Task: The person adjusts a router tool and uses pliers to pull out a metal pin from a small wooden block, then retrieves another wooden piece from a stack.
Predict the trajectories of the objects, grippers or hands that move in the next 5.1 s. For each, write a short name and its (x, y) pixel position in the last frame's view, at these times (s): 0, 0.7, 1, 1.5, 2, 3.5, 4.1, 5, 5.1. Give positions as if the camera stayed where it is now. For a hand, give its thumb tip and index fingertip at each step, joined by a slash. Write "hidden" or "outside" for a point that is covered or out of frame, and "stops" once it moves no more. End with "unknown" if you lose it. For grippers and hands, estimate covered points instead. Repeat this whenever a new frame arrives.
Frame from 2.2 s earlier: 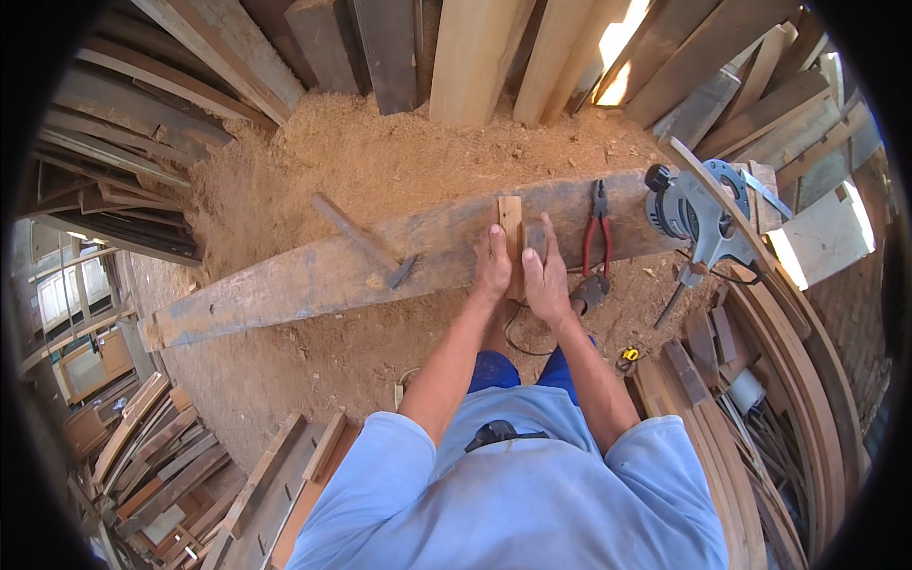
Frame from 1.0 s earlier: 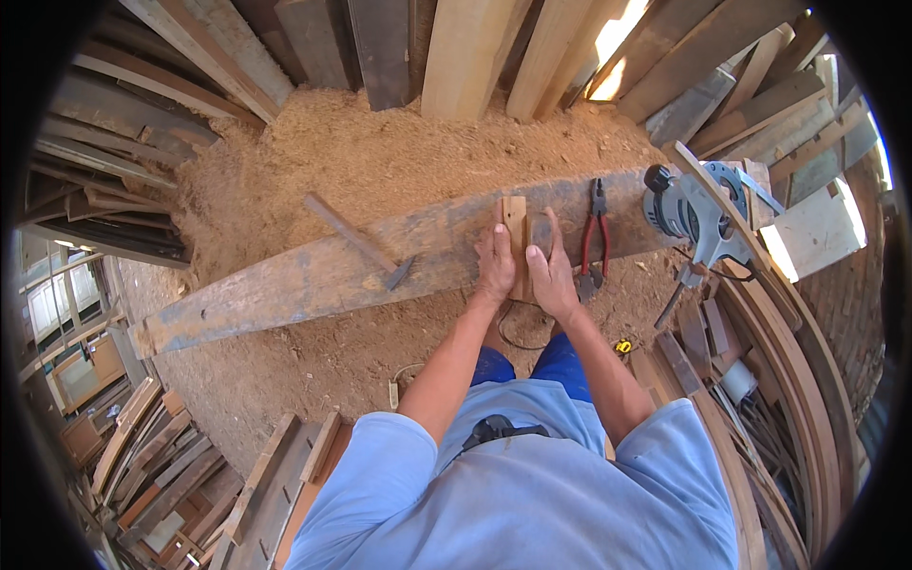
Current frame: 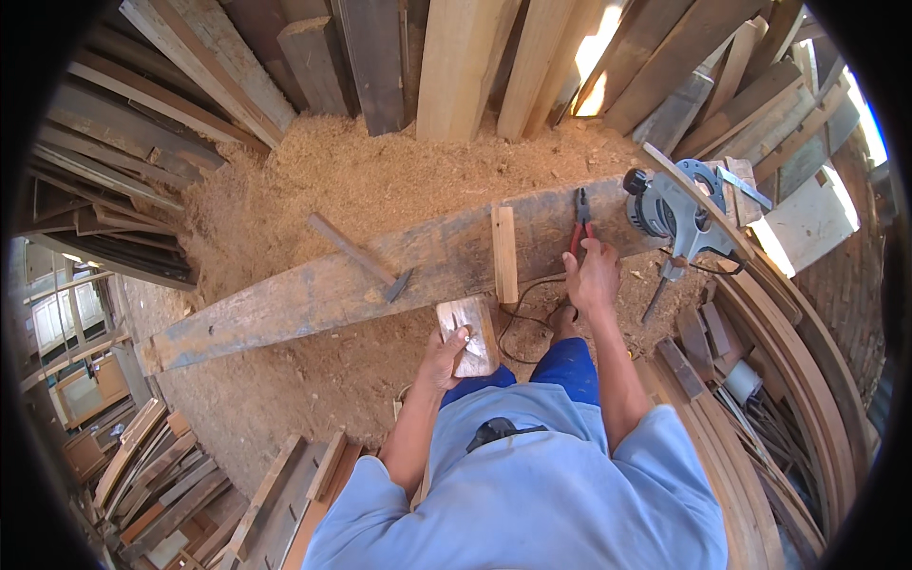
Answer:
small brown wooden gauge block with metal pin: (467, 336) (438, 289) (446, 289) (449, 293) (449, 293) (439, 293) (456, 289) (454, 301) (456, 302)
red-handled pliers: (581, 225) (559, 322) (501, 370) (494, 370) (494, 371) (589, 230) (578, 230) stops
left hand: (464, 331)/(471, 318) (444, 293)/(431, 273) (455, 293)/(443, 272) (458, 303)/(450, 283) (461, 308)/(452, 286) (441, 293)/(429, 273) (473, 303)/(451, 277) (459, 301)/(445, 274) (454, 299)/(445, 270)
right hand: (576, 253)/(590, 243) (566, 364)/(551, 344) (543, 416)/(531, 401) (530, 418)/(533, 409) (533, 422)/(533, 411) (581, 264)/(588, 254) (487, 313)/(495, 311) (491, 310)/(496, 294) (503, 294)/(505, 277)

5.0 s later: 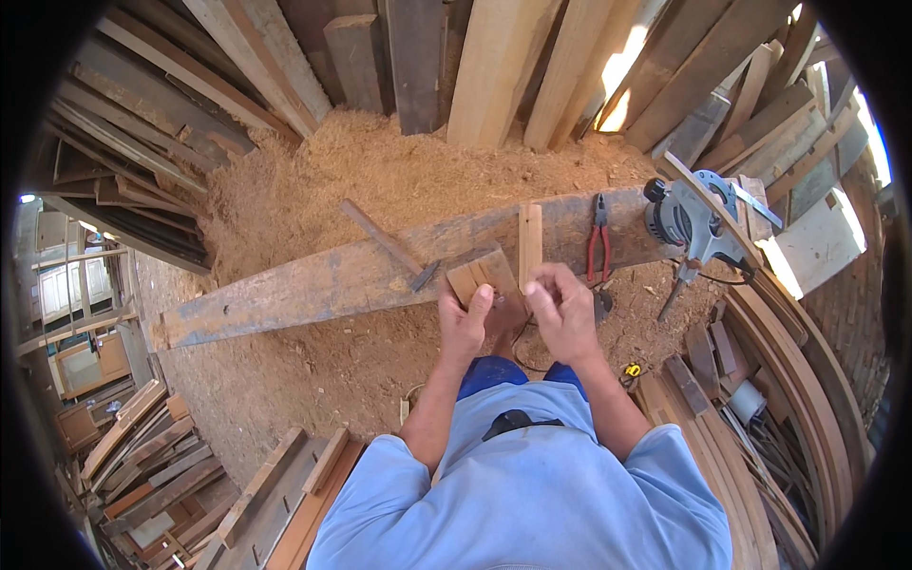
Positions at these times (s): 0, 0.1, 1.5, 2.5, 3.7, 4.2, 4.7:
small brown wooden gauge block with metal pin: (484, 286) (486, 288) (562, 209) (573, 296) (575, 247) (552, 233) (552, 210)
left hand: (490, 286)/(477, 261) (485, 284)/(477, 258) (522, 238)/(523, 223) (523, 233)/(522, 216) (523, 249)/(543, 233) (520, 232)/(519, 224) (523, 228)/(521, 214)
right hand: (521, 296)/(525, 282) (532, 283)/(534, 269) (550, 208)/(566, 187) (564, 300)/(580, 275) (575, 240)/(583, 222) (543, 243)/(562, 215) (543, 214)/(562, 188)

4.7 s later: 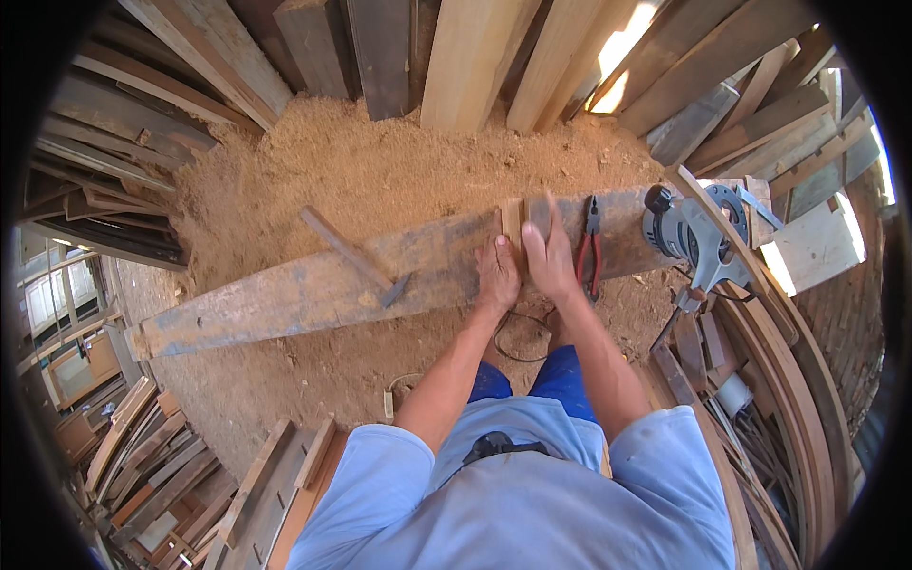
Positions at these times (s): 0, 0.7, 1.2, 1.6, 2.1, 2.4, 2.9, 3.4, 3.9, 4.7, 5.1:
light rectangular wooden block: (513, 239) (519, 238) (516, 237) (516, 232) (518, 235) (518, 234) (521, 231) (508, 268) (520, 298) (619, 285) (490, 249)
small brown wooden gauge block with metal pin: (537, 221) (545, 237) (543, 253) (532, 177) (546, 280) (534, 162) (620, 234) stops
left hand: (504, 237)/(502, 216) (508, 236)/(503, 213) (503, 232)/(501, 209) (507, 232)/(502, 208) (506, 232)/(501, 209) (508, 226)/(503, 205) (535, 245)/(495, 218) (500, 283)/(493, 261) (504, 306)/(508, 282) (599, 294)/(592, 260) (479, 242)/(476, 213)
right hand: (527, 225)/(549, 191) (538, 253)/(556, 218) (535, 269)/(554, 231) (528, 185)/(546, 157) (536, 295)/(558, 254) (534, 170)/(550, 147) (620, 235)/(625, 227) (614, 252)/(634, 243) (674, 336)/(675, 326) (718, 330)/(712, 324) (601, 356)/(599, 349)

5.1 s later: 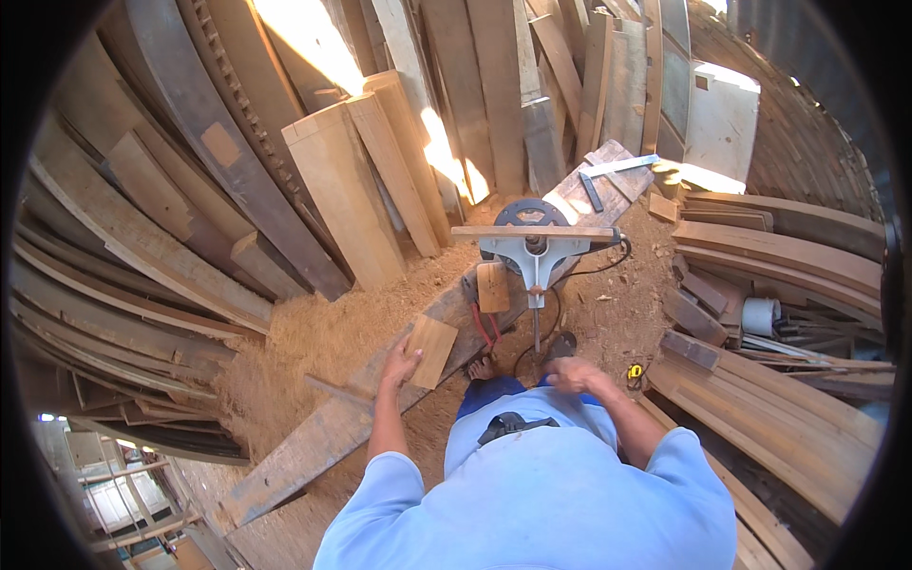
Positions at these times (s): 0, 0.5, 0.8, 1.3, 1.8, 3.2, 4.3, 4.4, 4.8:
small brown wooden gauge block with metal pin: (493, 286) (495, 281) (457, 340) (578, 365) (731, 349) hidden hidden hidden hidden
left hand: (420, 352)/(411, 334) (427, 351)/(414, 326) (436, 327)/(442, 320) (528, 368)/(523, 359) (588, 369)/(577, 366) (608, 350)/(600, 351) (687, 386)/(691, 379) (684, 408)/(684, 403) (693, 405)/(695, 403)
right hand: (548, 380)/(552, 376) (485, 305)/(513, 274) (465, 367)/(478, 319) (589, 367)/(582, 368) (730, 357)/(728, 359) (703, 342)/(700, 347) (763, 325)/(768, 340) (766, 320)/(771, 334) (768, 314)/(774, 328)

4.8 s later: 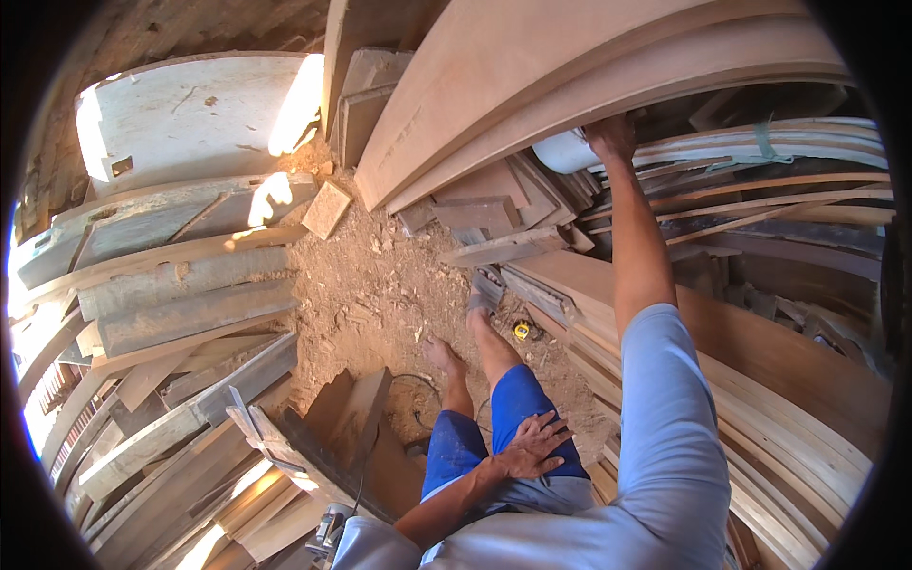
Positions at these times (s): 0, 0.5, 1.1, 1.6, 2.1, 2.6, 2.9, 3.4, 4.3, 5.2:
red-handled pliers: (382, 537) (382, 537) (382, 537) (382, 537) (382, 537) (382, 537) (374, 529) (419, 513) (329, 487) (321, 489)
gray router with wooden fence: (331, 530) (331, 530) (331, 530) (331, 530) (331, 530) (331, 530) (331, 530) (331, 530) (339, 529) (342, 499)
left hand: (559, 461)/(570, 431) (557, 458)/(567, 430) (488, 447)/(487, 423) (438, 472)/(436, 455) (405, 533)/(411, 533) (407, 525)/(381, 523) (396, 529)/(373, 524) (347, 521)/(335, 515) (352, 558)/(353, 554) (321, 538)/(317, 525)
right hand: (577, 106)/(611, 97) (595, 101)/(600, 85) (542, 342)/(543, 333) (441, 434)/(438, 417) (415, 502)/(410, 487) (411, 533)/(394, 516) (401, 521)/(381, 511) (443, 499)/(441, 484) (372, 473)/(365, 459) (376, 513)/(381, 510)

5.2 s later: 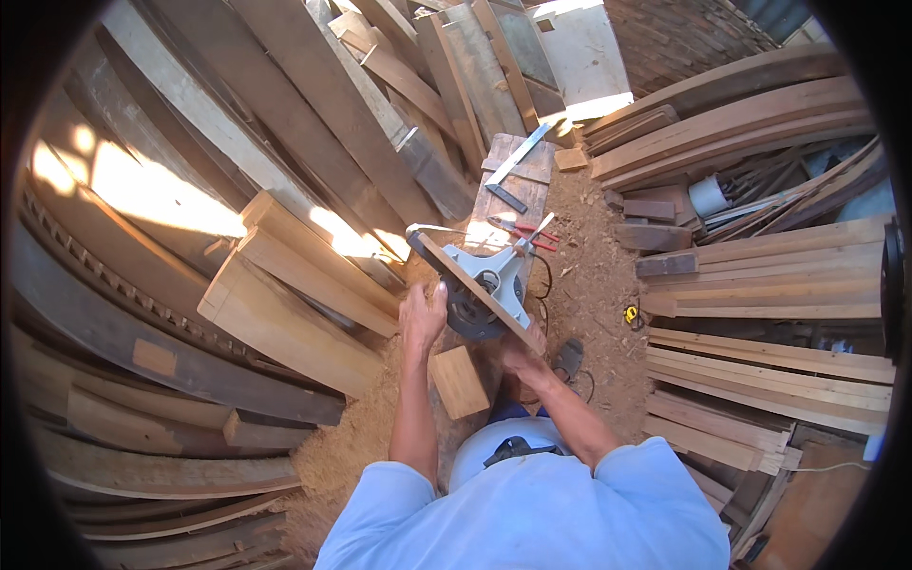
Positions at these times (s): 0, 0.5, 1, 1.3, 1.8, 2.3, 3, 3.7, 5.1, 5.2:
light rectangular wooden block: (459, 382) (459, 382) (459, 382) (459, 382) (451, 370) (461, 368) (463, 369) (475, 370) (583, 396) (579, 396)
gray router with wooden fence: (480, 289) (488, 292) (479, 294) (486, 297) (480, 288) (490, 293) (484, 279) (485, 280) (508, 334) (508, 335)
left hand: (444, 286)/(430, 285) (447, 270)/(446, 269) (450, 286)/(449, 265) (449, 295)/(448, 282) (444, 301)/(435, 293) (459, 300)/(453, 285) (413, 337)/(397, 317) (432, 303)/(422, 285) (469, 333)/(464, 324) (469, 333)/(464, 324)
right hand: (498, 333)/(516, 327) (510, 330)/(516, 317) (514, 326)/(517, 298) (525, 368)/(532, 352) (438, 396)/(451, 360) (446, 386)/(477, 347) (492, 357)/(529, 335) (466, 401)/(507, 359) (607, 405)/(586, 379) (605, 404)/(583, 380)

